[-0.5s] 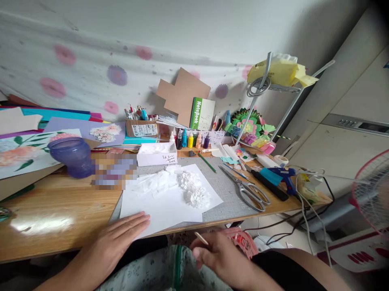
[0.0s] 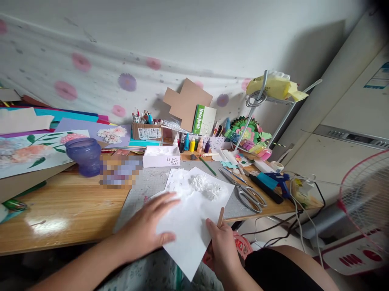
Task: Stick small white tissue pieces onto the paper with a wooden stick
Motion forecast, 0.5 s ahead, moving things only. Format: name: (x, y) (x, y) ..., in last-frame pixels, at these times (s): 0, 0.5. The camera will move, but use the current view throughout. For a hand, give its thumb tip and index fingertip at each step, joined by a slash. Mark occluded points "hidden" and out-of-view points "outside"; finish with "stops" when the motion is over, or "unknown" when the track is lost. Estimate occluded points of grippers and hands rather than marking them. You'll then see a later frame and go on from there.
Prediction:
wooden stick: (221, 217) (230, 209)
large white paper with tissue flowers: (190, 217) (197, 202)
pile of flat white tissue pieces: (178, 186) (186, 185)
left hand: (174, 237)/(181, 202) (188, 196)/(188, 173)
right hand: (205, 217)/(205, 218) (214, 206)/(212, 206)

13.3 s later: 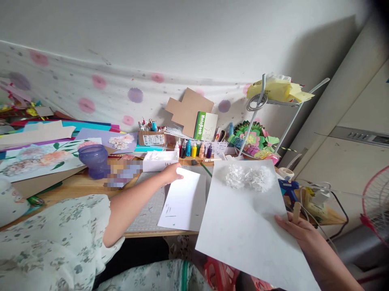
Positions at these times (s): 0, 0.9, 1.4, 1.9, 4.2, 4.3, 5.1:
wooden stick: (296, 213) (267, 207) (235, 200) (210, 206) (214, 182) (207, 179) (207, 189)
large white paper with tissue flowers: (246, 218) (228, 218) (202, 219) (177, 225) (150, 216) stops
small white sheet with green marks: (184, 200) (200, 190) stops
small white tissue piece: hidden (170, 182) (170, 180) (173, 172) (203, 192) (195, 191) (188, 200)
left hand: (184, 174)/(182, 171) (173, 180)/(172, 178) (174, 179)/(172, 178) (174, 171)/(171, 174) unknown
right hand: (271, 224)/(269, 214) (247, 217)/(245, 211) (220, 208)/(222, 210) (201, 208)/(202, 220) (203, 192)/(208, 195) (196, 191)/(201, 194) (199, 188)/(199, 196)

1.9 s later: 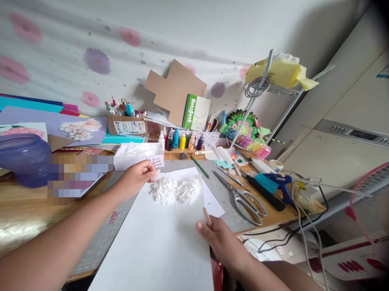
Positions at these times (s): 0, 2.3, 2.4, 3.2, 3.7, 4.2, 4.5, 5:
wooden stick: (207, 218) (211, 185) (202, 183) (203, 195) stops
large white paper with tissue flowers: (163, 242) (123, 231) stops
small white tissue piece: (156, 174) (198, 200) (188, 201) (178, 212) (182, 212) (185, 202) (187, 202) (186, 210)
right hand: (197, 224)/(196, 236) (198, 200)/(203, 202) (189, 201)/(194, 203) (192, 195)/(192, 205) (194, 195)/(194, 202) (194, 191)/(193, 200) stops

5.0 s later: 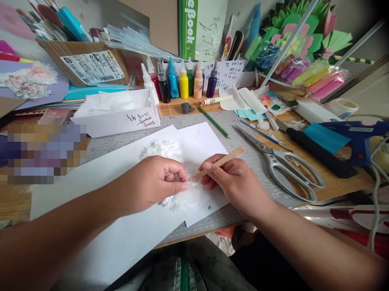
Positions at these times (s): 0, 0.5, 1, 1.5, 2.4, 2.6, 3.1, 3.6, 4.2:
wooden stick: (218, 164) (225, 171) (216, 176) (227, 155) (292, 188) (300, 245) (250, 171) (257, 176) (252, 189)
left hand: (188, 186)/(183, 190) (188, 186)/(183, 193) (186, 183)/(184, 191) (164, 150)/(167, 153) (122, 278)/(124, 232) outside/(124, 254) (82, 257)/(97, 215) (62, 252)/(79, 224) (52, 248)/(69, 229)
right hand: (202, 163)/(202, 173) (208, 170)/(205, 182) (194, 178)/(193, 191) (210, 155)/(211, 164) (271, 180)/(268, 188) (268, 233)/(260, 231) (235, 160)/(233, 152) (242, 163)/(237, 159) (235, 181)/(229, 182)

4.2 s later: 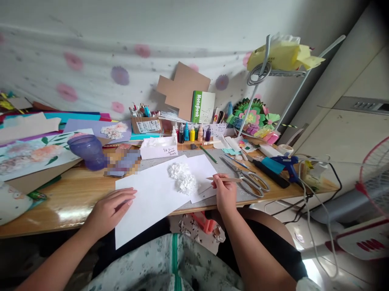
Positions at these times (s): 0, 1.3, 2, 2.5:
wooden stick: (224, 179) (221, 179) (213, 185) (214, 182)
left hand: (133, 199)/(136, 197) (163, 199)/(170, 190) (186, 198)/(193, 185) (184, 197)/(195, 183)
right hand: (216, 174)/(214, 178) (211, 179)/(210, 178) (204, 185)/(198, 178) (204, 183)/(198, 177)

